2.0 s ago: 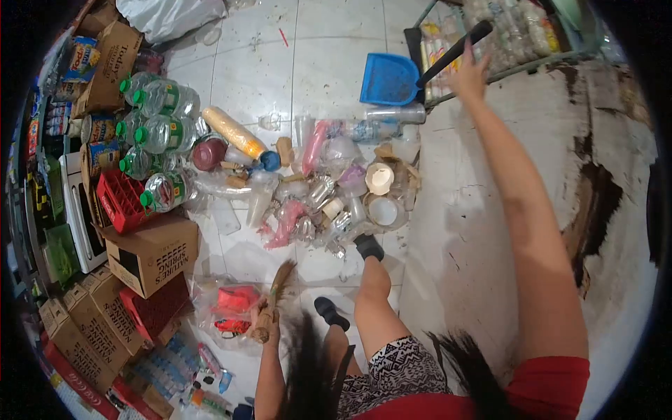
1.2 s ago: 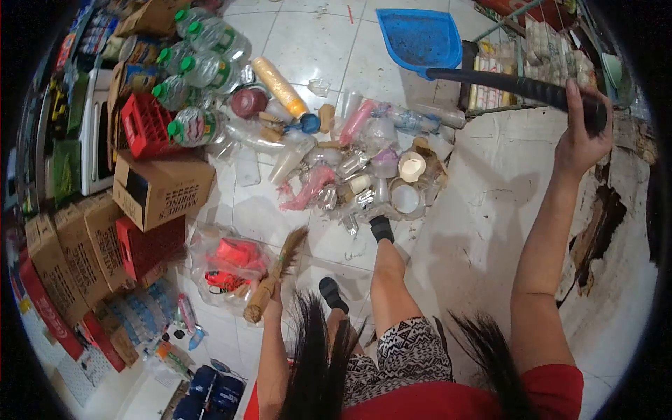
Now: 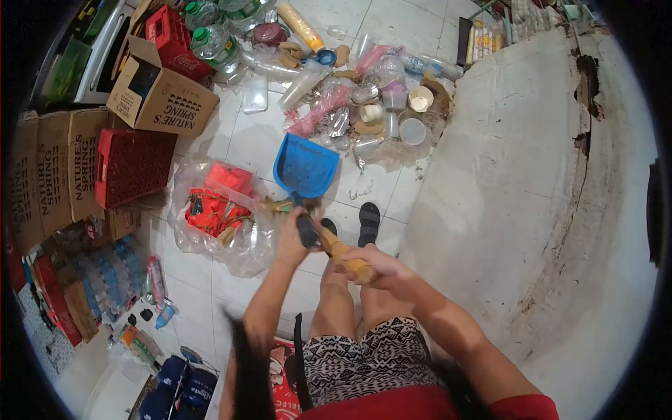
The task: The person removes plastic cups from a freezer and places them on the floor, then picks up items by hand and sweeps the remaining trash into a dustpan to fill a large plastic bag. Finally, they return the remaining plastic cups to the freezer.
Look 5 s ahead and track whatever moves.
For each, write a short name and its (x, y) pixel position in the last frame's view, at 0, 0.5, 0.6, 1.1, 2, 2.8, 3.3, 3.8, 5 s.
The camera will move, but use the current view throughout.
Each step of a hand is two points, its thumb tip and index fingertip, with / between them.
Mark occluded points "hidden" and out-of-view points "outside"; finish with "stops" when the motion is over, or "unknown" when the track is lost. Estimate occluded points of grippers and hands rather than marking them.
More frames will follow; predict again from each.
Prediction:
blue dustpan with black handle: (304, 176) (258, 156) (248, 157) (295, 173) (293, 128) (281, 141) (285, 144) (285, 157) (289, 174)
straw broom: (320, 233) (467, 176) (488, 144) (466, 84) (363, 123) (389, 113) (360, 158) (415, 129) (460, 126)
cup stack in blue plastic sleeve: (420, 66) (420, 66) (417, 65) (402, 61) (367, 54) (334, 61) (321, 71) stops
purple paper cups: (395, 97) (395, 97) (395, 97) (395, 97) (395, 97) (395, 97) (388, 65) stops
left hand: (319, 236)/(309, 211) (224, 173)/(190, 173) (227, 181)/(204, 173) (222, 179)/(201, 187) (279, 143)/(273, 140) (271, 150)/(264, 146) (274, 160)/(269, 158) (278, 192)/(271, 189) (273, 188)/(272, 190)
right hand: (350, 254)/(340, 257) (534, 317)/(540, 255) (531, 288)/(544, 231) (468, 121)/(477, 105) (409, 157)/(398, 123) (397, 157)/(401, 125) (389, 202)/(386, 167) (436, 191)/(433, 156) (515, 162)/(511, 146)

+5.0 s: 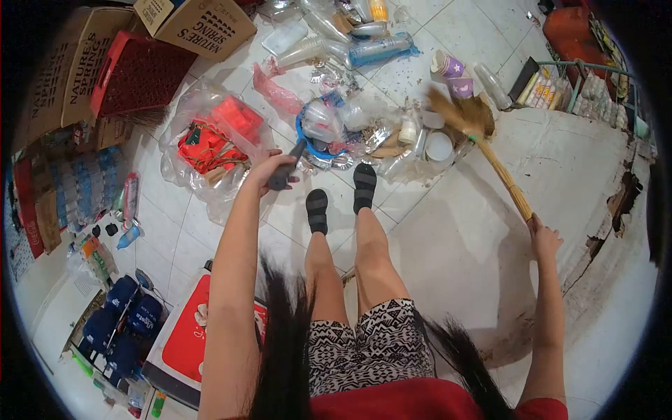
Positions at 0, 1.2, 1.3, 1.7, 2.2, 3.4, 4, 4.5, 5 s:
blue dustpan with black handle: (310, 142) (192, 241) (216, 218) (196, 188) (162, 165) (165, 235) (129, 246) (193, 229) (314, 192)
straw broom: (488, 157) (435, 184) stops
large clear plastic bag with red trash: (218, 145) (218, 145) (218, 145) (218, 145) (217, 150) (197, 171) (201, 163) (208, 147) (208, 147)
pink plastic wrapper: (276, 91) (276, 91) (276, 91) (227, 191) (179, 208) hidden hidden hidden hidden
left hand: (294, 157)/(289, 156) (265, 307)/(283, 245) (207, 286)/(224, 244) (202, 234)/(207, 222) (206, 191)/(201, 186) (184, 242)/(166, 229) (180, 233)/(165, 218) (180, 235)/(155, 215) (233, 220)/(221, 213)
right hand: (531, 228)/(534, 211) (306, 220)/(334, 202) (319, 201)/(339, 190) (244, 375)/(263, 368) unknown

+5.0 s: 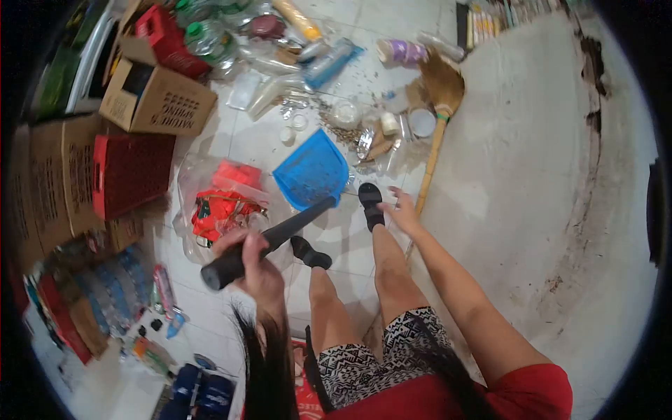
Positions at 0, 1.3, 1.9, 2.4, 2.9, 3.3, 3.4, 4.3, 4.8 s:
blue dustpan with black handle: (313, 184) (300, 151) (191, 270) (194, 306) (188, 315) (194, 299) (195, 290) (326, 134) (335, 121)
straw broom: (434, 152) (435, 118) (261, 143) (285, 233) (316, 246) (345, 185) (358, 172) (395, 173) (477, 153)
left hand: (251, 236)/(238, 233) (195, 267)/(188, 267) (181, 417)/(185, 416) outside outside outside outside (273, 156)/(266, 152) (279, 128)/(273, 128)
right hand: (381, 207)/(391, 190) (433, 206)/(439, 202) (280, 154)/(283, 162) (319, 264)/(320, 247) (371, 294)/(367, 269) (377, 228)/(379, 207) (394, 228)/(397, 201) (398, 209)/(396, 198) (496, 225)/(503, 191)

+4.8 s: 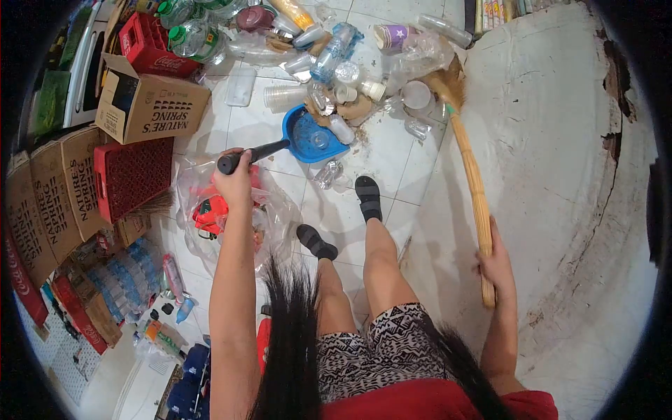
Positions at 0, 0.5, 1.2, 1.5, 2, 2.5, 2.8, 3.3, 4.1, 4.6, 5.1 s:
blue dustpan with black handle: (304, 139) (302, 128) (297, 133) (295, 136) (305, 139) (291, 148) (268, 181) (235, 189) (250, 184) (196, 242) (197, 272)
straw broom: (468, 168) (404, 136) (458, 147) (379, 141) (383, 163) (457, 115) (456, 109) (460, 112) (460, 100) stops
round clear plastic container: (417, 96) (383, 108) (374, 140) stops
crumpled brown paper: (446, 73) (446, 73) (446, 73) (419, 68) (392, 58) stops
left hand: (246, 152)/(241, 152) (255, 138)/(250, 138) (252, 139)/(245, 140) (250, 133)/(247, 134) (250, 148)/(246, 146) (218, 258)/(214, 256) (205, 299)/(200, 290) (200, 308)/(199, 301) (206, 297)/(206, 294) (208, 240)/(208, 242) (222, 299)/(217, 290)
right hand: (479, 252)/(492, 214) (402, 183)/(416, 153) (461, 218)/(471, 184) (377, 190)/(386, 158) (424, 234)/(422, 191) (508, 164)/(507, 148) (526, 153)/(518, 128) (533, 161)/(527, 141) (525, 135)/(518, 103) (258, 253)/(248, 223) (212, 271)/(206, 268)

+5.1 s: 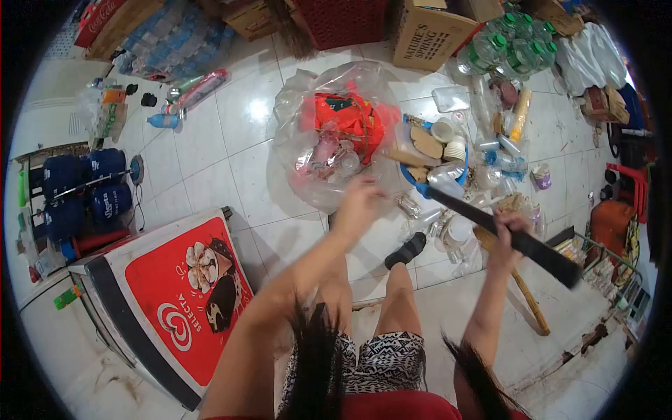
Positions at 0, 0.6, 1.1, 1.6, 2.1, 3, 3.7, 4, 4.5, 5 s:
blue dustpan with black handle: (433, 176) (316, 162) (258, 136) (272, 140) (300, 150) (539, 235) (583, 206) (556, 159) (489, 149) (479, 142)
straw broom: (517, 278) (517, 278) (517, 278) (517, 278) (517, 278) (517, 278) (541, 263) (525, 181) (465, 157) (415, 185)
large clear plastic bag with red trash: (334, 134) (338, 126) (319, 127) (321, 124) (320, 118) (392, 138) stops
left hand: (370, 203)/(383, 194) (295, 157)/(294, 142) (280, 164)/(278, 141) (282, 156)/(278, 135) (296, 166)/(293, 143) (525, 232)/(523, 229) (624, 240)/(615, 243) unknown
right hand: (497, 220)/(513, 220) (380, 152)/(401, 149) (244, 53)/(252, 48) (253, 31)/(262, 28) (362, 24)/(371, 14) (515, 310)/(529, 297) (577, 327)/(579, 322) (562, 271)/(557, 265) (498, 192)/(490, 191) (447, 242)/(447, 231)

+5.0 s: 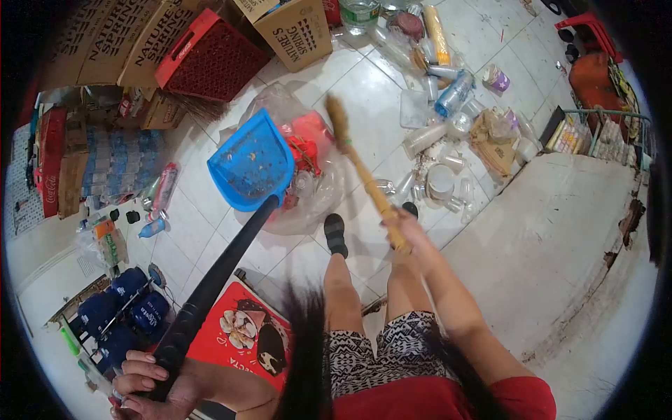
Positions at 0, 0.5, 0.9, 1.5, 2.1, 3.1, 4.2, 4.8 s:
blue dustpan with black handle: (254, 173) (288, 180) (319, 177) (445, 185) (419, 169) (404, 169) (387, 166) (395, 165)
straw broom: (362, 171) (399, 221) (428, 186) (479, 254) (462, 214) (410, 209) (396, 209) (484, 224)
round clear plastic container: (440, 181) (440, 181) (440, 181) (440, 181) (440, 181) (403, 162) (388, 162) (388, 162)
left hand: (128, 400)/(115, 397) (141, 398)/(127, 396) outside (372, 200)/(351, 168) (374, 197)/(370, 178) (376, 172)/(386, 159) (356, 159)/(357, 149) (364, 184)/(356, 185)
right hand: (393, 221)/(393, 207) (450, 302)/(450, 277) (458, 255)/(461, 235) (465, 295)/(467, 291) (470, 271)/(476, 259) (440, 284)/(447, 254) (432, 282)/(438, 252) (497, 287)/(507, 268)

